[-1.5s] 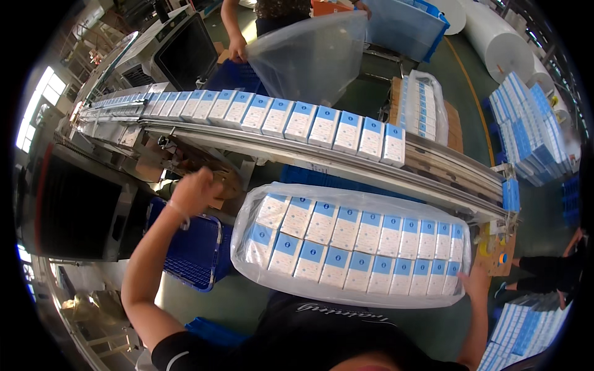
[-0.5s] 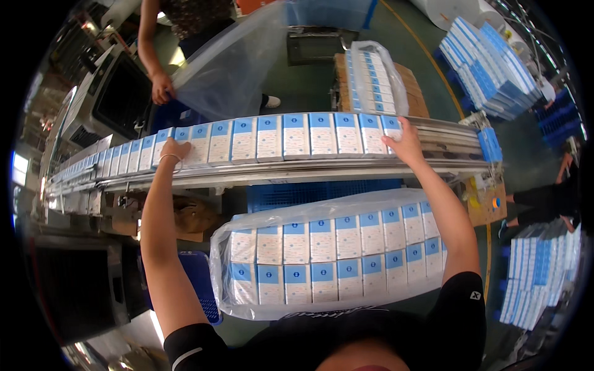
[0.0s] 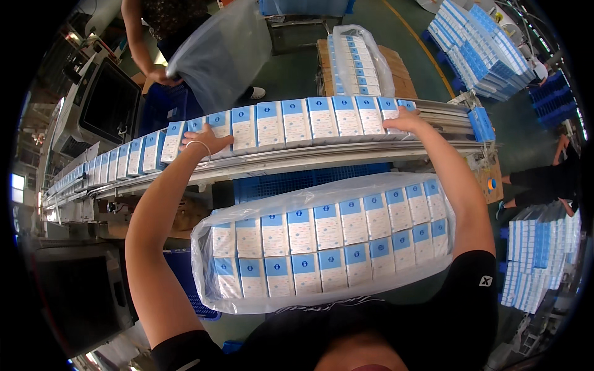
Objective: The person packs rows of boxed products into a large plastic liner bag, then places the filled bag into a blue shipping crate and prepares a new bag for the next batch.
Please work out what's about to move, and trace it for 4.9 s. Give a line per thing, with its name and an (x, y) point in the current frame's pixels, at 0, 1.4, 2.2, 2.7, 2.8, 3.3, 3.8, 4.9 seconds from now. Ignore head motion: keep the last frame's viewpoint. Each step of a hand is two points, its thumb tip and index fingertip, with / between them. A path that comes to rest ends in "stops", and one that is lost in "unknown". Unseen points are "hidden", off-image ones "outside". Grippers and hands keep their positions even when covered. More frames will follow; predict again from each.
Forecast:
row of blue-and-white packs: (283, 122) (336, 276) (327, 274) stops
row of blue-and-white packs: hidden (153, 156) (153, 156) (161, 153) (173, 145) (252, 131) (296, 124) (333, 228)
left hand: (231, 141)/(204, 125) (206, 279)/(194, 263) (234, 256)/(236, 231) (117, 160)/(107, 169) (132, 150)/(121, 162) (185, 140)/(163, 137) (217, 141)/(193, 127) (231, 244)/(206, 217)
right hand: (384, 125)/(400, 109) (453, 240)/(460, 218) (337, 170)/(328, 145) (266, 126)/(287, 117) (286, 122)/(313, 108) (363, 118)/(375, 106) (379, 126)/(397, 106) (431, 220)/(440, 186)

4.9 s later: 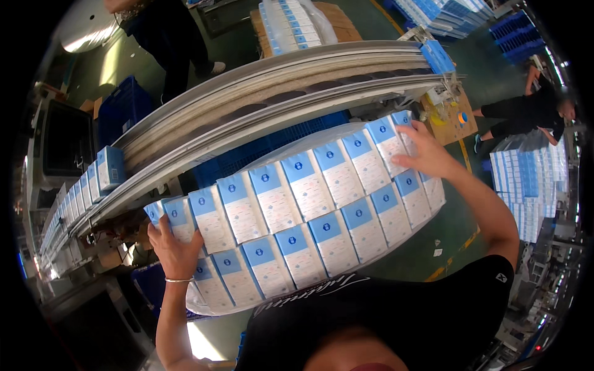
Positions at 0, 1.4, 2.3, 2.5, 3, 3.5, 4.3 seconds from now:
clear plastic liner bag: (311, 223) (311, 223) (299, 193) (293, 198) (295, 217) (294, 191) (306, 199)
row of blue-and-white packs: (286, 190) (260, 188) (279, 180) (275, 181) (281, 170) (291, 163) (291, 163)
left hand: (196, 235)/(165, 215) (196, 221)/(162, 206) (187, 232)/(189, 226) (160, 218)/(162, 218) (181, 222)/(181, 219) (145, 217)/(140, 214) (155, 286)/(154, 285)
right hand: (397, 160)/(399, 122) (277, 142)/(269, 115) (162, 222)/(161, 199) (155, 233)/(152, 210) (158, 230)/(156, 204) (167, 228)/(165, 223) (441, 167)/(431, 159)

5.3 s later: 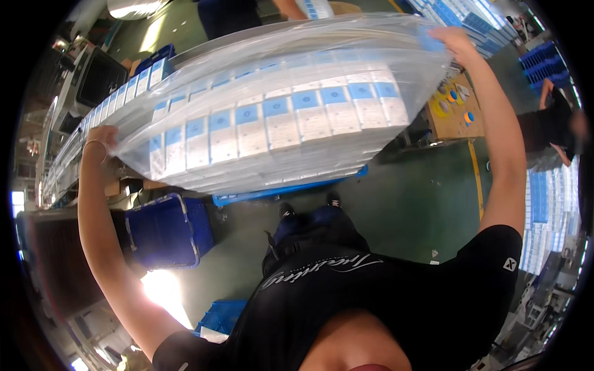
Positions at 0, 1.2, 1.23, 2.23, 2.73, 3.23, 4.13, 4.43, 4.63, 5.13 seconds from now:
clear plastic liner bag: (277, 116) (444, 221) (447, 220) (498, 175) (478, 165) stops
row of blue-and-white packs: (269, 124) (482, 239) (484, 236) hidden hidden hidden hidden hidden hidden hidden
row of blue-and-white packs: (265, 83) (463, 219) (465, 217) hidden hidden hidden hidden hidden hidden hidden
clear plastic liner bag: hidden hidden hidden hidden outside outside outside outside outside (202, 285)
left hand: (113, 125)/(111, 130) (424, 309)/(423, 310) (433, 300)/(431, 300) (510, 174)/(509, 173) (441, 314)/(437, 314) outside outside unknown
right hand: (431, 36)/(434, 37) (520, 153)/(517, 154) (520, 157)/(518, 159) (521, 185)/(520, 187) (459, 237)/(456, 237) (420, 211)/(420, 212) (332, 255)/(333, 257) (268, 273)/(266, 271) (271, 304)/(255, 292) (307, 240)/(302, 243)

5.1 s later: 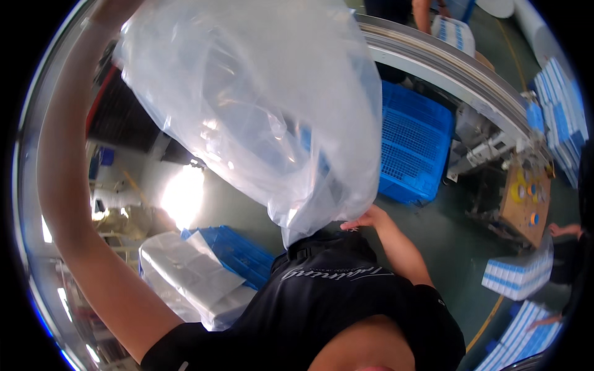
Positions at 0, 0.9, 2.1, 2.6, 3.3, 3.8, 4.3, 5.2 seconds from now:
clear plastic liner bag: (265, 116) (359, 147) (363, 123) (363, 136) (362, 140) (360, 132) stops
row of blue-and-white packs: hidden hidden hidden hidden hidden (284, 10) (284, 10) (312, 18)
left hand: outside (282, 109)/(293, 104) (293, 99)/(288, 100) (343, 131)/(351, 125) (321, 124)/(330, 118) (331, 138)/(335, 133) (309, 21)/(309, 10) (266, 13)/(259, 11)
right hand: (351, 202)/(344, 203) (467, 198)/(465, 189) (436, 136)/(444, 143) (382, 151)/(382, 150) (403, 156)/(410, 145) (389, 147)/(389, 144) (348, 14)/(354, 3) (359, 26)/(367, 15)

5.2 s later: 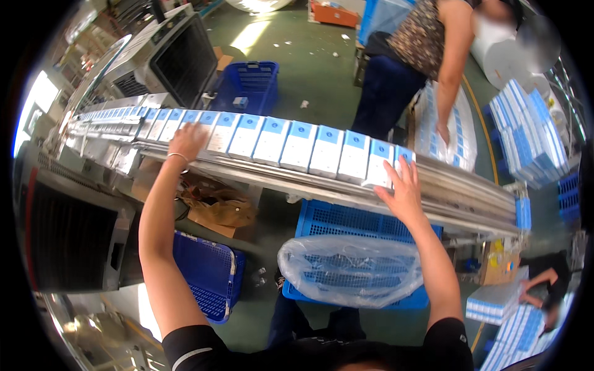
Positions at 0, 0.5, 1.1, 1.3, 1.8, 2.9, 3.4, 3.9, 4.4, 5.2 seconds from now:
clear plastic liner bag: (351, 271) (351, 271) (351, 271) (351, 271) (351, 271) (351, 271) (347, 270) (360, 279) (349, 281) (345, 279)
row of blue-and-white packs: (283, 142) (346, 154) (398, 164) (399, 171) (412, 167) (365, 280) (373, 278) (360, 282) (344, 284) (348, 273)
left hand: (204, 133)/(190, 122) (256, 135)/(232, 133) (334, 154)/(308, 127) (337, 155)/(316, 133) (337, 149)/(318, 126) (314, 269)/(308, 254) (412, 290)/(423, 272) (404, 299)/(412, 285) (408, 297)/(413, 289) (283, 250)/(276, 251)
right hand: (377, 187)/(388, 162) (435, 181)/(447, 171) (457, 189)/(469, 178) (456, 191)/(465, 180) (468, 190)/(473, 179) (412, 278)/(421, 267) (417, 267)/(414, 267) (422, 281)/(425, 285) (421, 292)/(425, 285) (294, 260)/(296, 248)

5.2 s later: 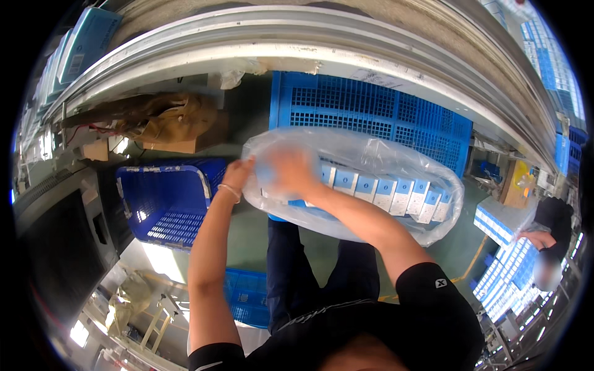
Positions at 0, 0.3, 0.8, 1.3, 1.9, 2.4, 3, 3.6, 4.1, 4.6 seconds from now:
clear plastic liner bag: (353, 185) (361, 187) (374, 185) (373, 176) stops
row of blue-and-white packs: (357, 186) (362, 196) (379, 196) (374, 196) stops
row of blue-and-white packs: hidden hidden hidden (92, 34) (92, 34) (92, 34) (153, 4) outside outside (410, 5)
left hand: (258, 156)/(251, 158) (265, 146)/(259, 128) (327, 142)/(350, 114) (312, 173)/(305, 161) (335, 163)/(330, 155) (103, 34)/(102, 10) (78, 51)/(65, 67) (119, 0)/(101, 16) (127, 27)/(115, 16) outside
right hand: (275, 171)/(275, 153) (281, 184)/(282, 173) (317, 186)/(325, 178) (419, 197)/(422, 187) (412, 177)/(419, 169) (387, 41)/(389, 7) outside (511, 69)/(512, 61) (521, 76)/(527, 72) (515, 90)/(525, 78)

